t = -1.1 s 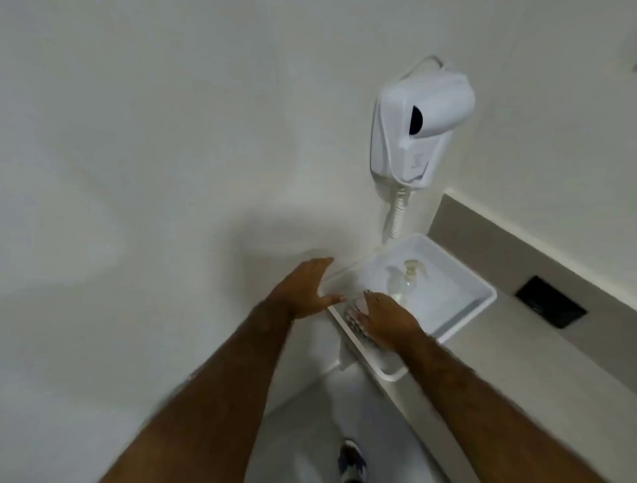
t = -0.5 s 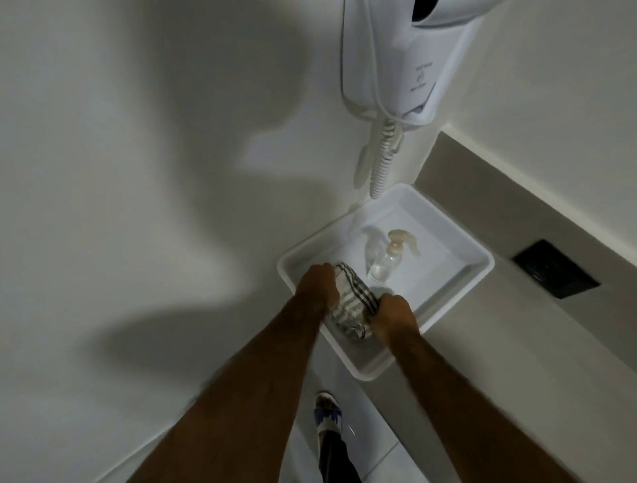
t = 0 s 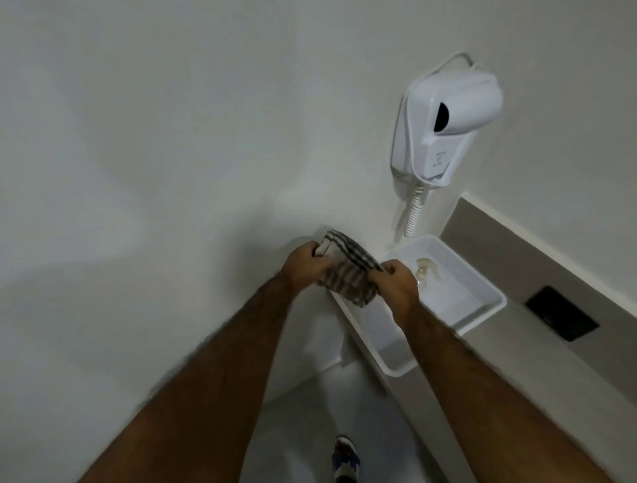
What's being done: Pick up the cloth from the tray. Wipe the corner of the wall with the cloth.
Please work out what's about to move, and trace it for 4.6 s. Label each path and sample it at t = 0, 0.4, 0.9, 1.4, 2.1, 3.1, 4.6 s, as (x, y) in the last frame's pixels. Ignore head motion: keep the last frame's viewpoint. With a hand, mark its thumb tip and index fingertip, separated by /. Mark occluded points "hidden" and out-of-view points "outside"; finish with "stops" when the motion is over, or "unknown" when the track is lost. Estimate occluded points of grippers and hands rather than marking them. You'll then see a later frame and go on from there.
black and white checkered cloth: (347, 268) (209, 234) (10, 311) (152, 410) (224, 446) (243, 424) (251, 420)
left hand: (334, 262)/(328, 263) (183, 247)/(178, 229) outside (138, 423)/(134, 413) (223, 450)/(214, 446) (237, 427)/(229, 423) (248, 419)/(243, 417)
right hand: (371, 279)/(375, 276) (251, 232)/(251, 222) (74, 295)/(72, 283) (178, 400)/(179, 390) (234, 430)/(232, 418) (214, 402)/(205, 401) (214, 400)/(205, 398)

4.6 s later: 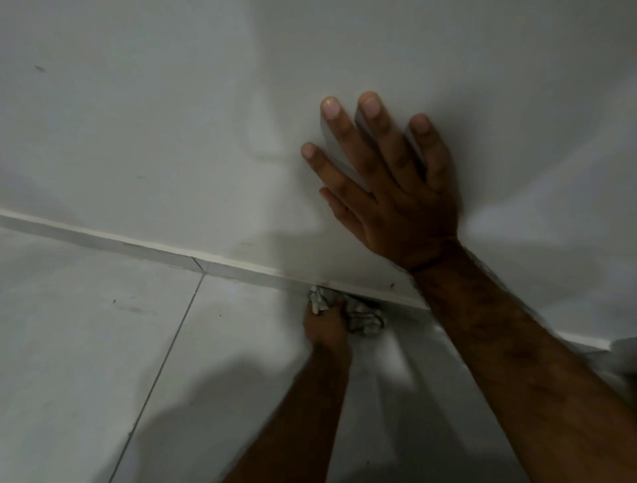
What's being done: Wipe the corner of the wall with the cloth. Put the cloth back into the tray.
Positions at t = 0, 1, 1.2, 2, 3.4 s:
black and white checkered cloth: (347, 310) (317, 302) (320, 308) hidden hidden
left hand: (344, 304)/(337, 294) (307, 289)/(310, 290) (312, 293)/(309, 290) unknown
right hand: (339, 176)/(330, 126) (341, 177)/(324, 133) (345, 182)/(318, 138) unknown

